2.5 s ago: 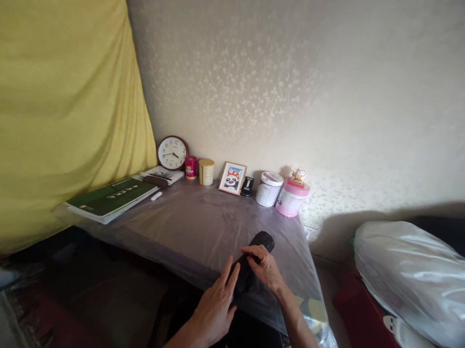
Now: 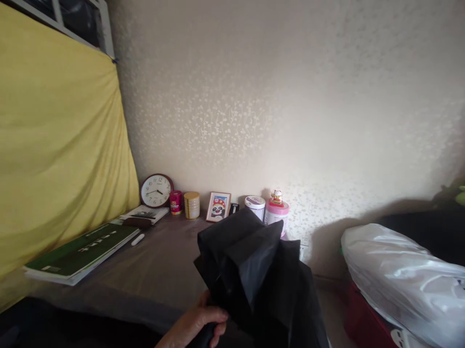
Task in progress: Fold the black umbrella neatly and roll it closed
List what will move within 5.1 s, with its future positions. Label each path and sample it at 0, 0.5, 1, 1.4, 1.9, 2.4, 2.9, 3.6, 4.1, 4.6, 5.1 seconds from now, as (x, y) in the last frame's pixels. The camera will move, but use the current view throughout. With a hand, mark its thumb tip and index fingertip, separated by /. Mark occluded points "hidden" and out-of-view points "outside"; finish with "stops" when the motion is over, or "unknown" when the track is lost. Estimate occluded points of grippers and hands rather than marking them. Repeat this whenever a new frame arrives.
black folding umbrella: (247, 274) (252, 284) (266, 300) (263, 300) (264, 303) (261, 302) (264, 303) (268, 307) (267, 305) (263, 300) (263, 302)
left hand: (226, 312)/(228, 302) (240, 324)/(240, 309) (245, 338)/(247, 291) (245, 341)/(242, 293) outside/(249, 307) outside/(251, 322) (241, 328)/(256, 303) outside/(253, 299) outside/(252, 299) outside/(251, 303) outside/(247, 306)

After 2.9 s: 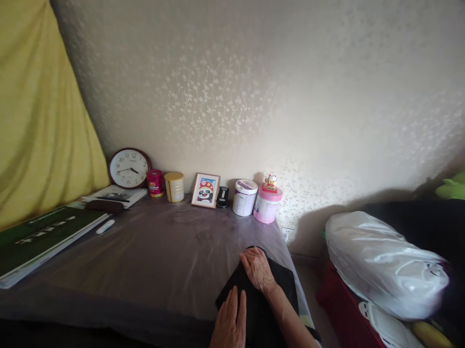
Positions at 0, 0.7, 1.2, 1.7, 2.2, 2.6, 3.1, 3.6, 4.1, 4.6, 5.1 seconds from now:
left hand: (228, 321)/(243, 293) (229, 346)/(241, 291) outside/(241, 293) outside/(239, 295) (229, 340)/(234, 297) (237, 335)/(242, 301) (233, 331)/(243, 296) (226, 333)/(239, 294) (226, 335)/(239, 291) (231, 338)/(238, 291) (230, 342)/(238, 291)
right hand: (242, 254)/(240, 264) (297, 277)/(294, 274) (287, 289)/(284, 285) (254, 266)/(251, 264) (241, 265)/(241, 261) (237, 270)/(230, 272) (236, 285)/(229, 285) (242, 253)/(236, 256) (279, 255)/(276, 252) (289, 282)/(286, 280) (280, 271)/(275, 271)

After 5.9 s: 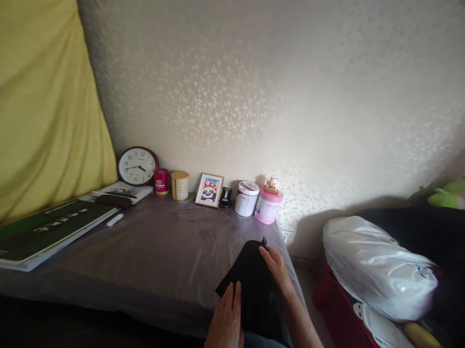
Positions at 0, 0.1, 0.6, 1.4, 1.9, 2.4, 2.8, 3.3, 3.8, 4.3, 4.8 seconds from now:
left hand: (232, 334)/(238, 285) (232, 333)/(237, 285) (229, 329)/(231, 290) (229, 313)/(246, 284) (228, 314)/(244, 283) (231, 339)/(242, 284) (231, 331)/(239, 280) (230, 335)/(240, 281) (233, 339)/(241, 283) (232, 342)/(240, 287) (228, 328)/(231, 293)
right hand: (260, 246)/(257, 251) (255, 245)/(252, 248) (241, 252)/(241, 249) (243, 262)/(236, 259) (254, 240)/(249, 239) (257, 249)/(254, 244) (288, 268)/(283, 270) (282, 266)/(280, 277) (275, 250)/(273, 263) (253, 241)/(251, 243) (244, 248)/(241, 251)

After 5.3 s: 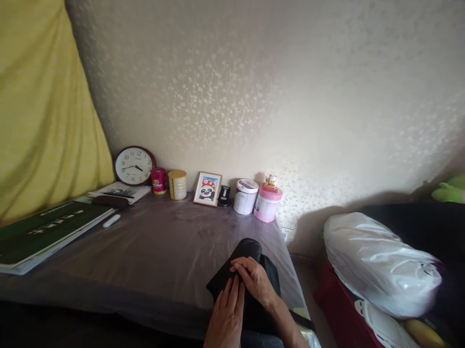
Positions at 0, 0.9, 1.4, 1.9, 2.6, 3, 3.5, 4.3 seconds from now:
left hand: (230, 321)/(244, 283) (228, 336)/(234, 280) (226, 323)/(231, 275) (225, 331)/(232, 279) (227, 335)/(231, 282) (225, 329)/(231, 284) (228, 328)/(242, 284) (218, 332)/(233, 278)
right hand: (238, 264)/(231, 267) (270, 249)/(267, 244) (275, 260)/(271, 264) unknown

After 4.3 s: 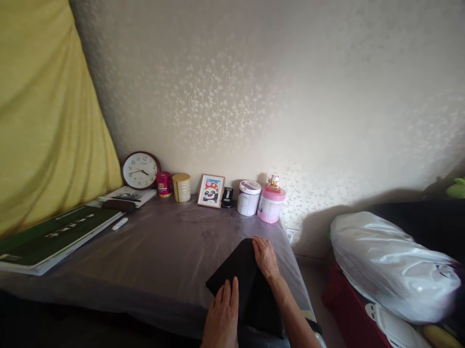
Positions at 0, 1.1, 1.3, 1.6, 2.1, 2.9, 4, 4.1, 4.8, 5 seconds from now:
black folding umbrella: (245, 282) (240, 266) (239, 269) (235, 272) (243, 277) stops
left hand: (223, 333)/(236, 279) (210, 292)/(217, 274) (214, 296)/(219, 279) (220, 303)/(223, 277) (222, 313)/(224, 270) (223, 320)/(221, 275) (222, 321)/(231, 276) (221, 318)/(231, 276) (221, 321)/(225, 275) (222, 318)/(226, 274)
right hand: (254, 243)/(248, 240) (268, 269)/(267, 264) unknown

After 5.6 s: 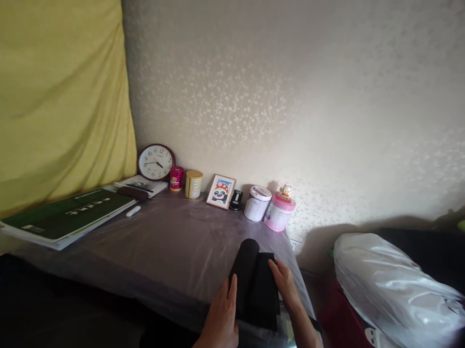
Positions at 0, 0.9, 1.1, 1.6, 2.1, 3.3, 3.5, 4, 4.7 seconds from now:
black folding umbrella: (251, 282) (243, 281) (243, 282) (246, 282) (245, 280) (245, 279) (246, 279) (241, 277) (241, 276)
left hand: (228, 330)/(234, 276) (226, 323)/(225, 287) (226, 319)/(222, 285) (225, 319)/(230, 278) (225, 324)/(229, 281) (226, 320)/(230, 280) (225, 319)/(229, 280) (224, 317)/(226, 279) (223, 318)/(236, 279)
right hand: (268, 259)/(266, 267) (238, 251)/(236, 256) (237, 252)/(235, 258) (235, 258)/(230, 262) (236, 260)/(230, 265) (267, 265)/(267, 265) (263, 259)/(260, 262) (240, 248)/(241, 246) (232, 255)/(228, 259)

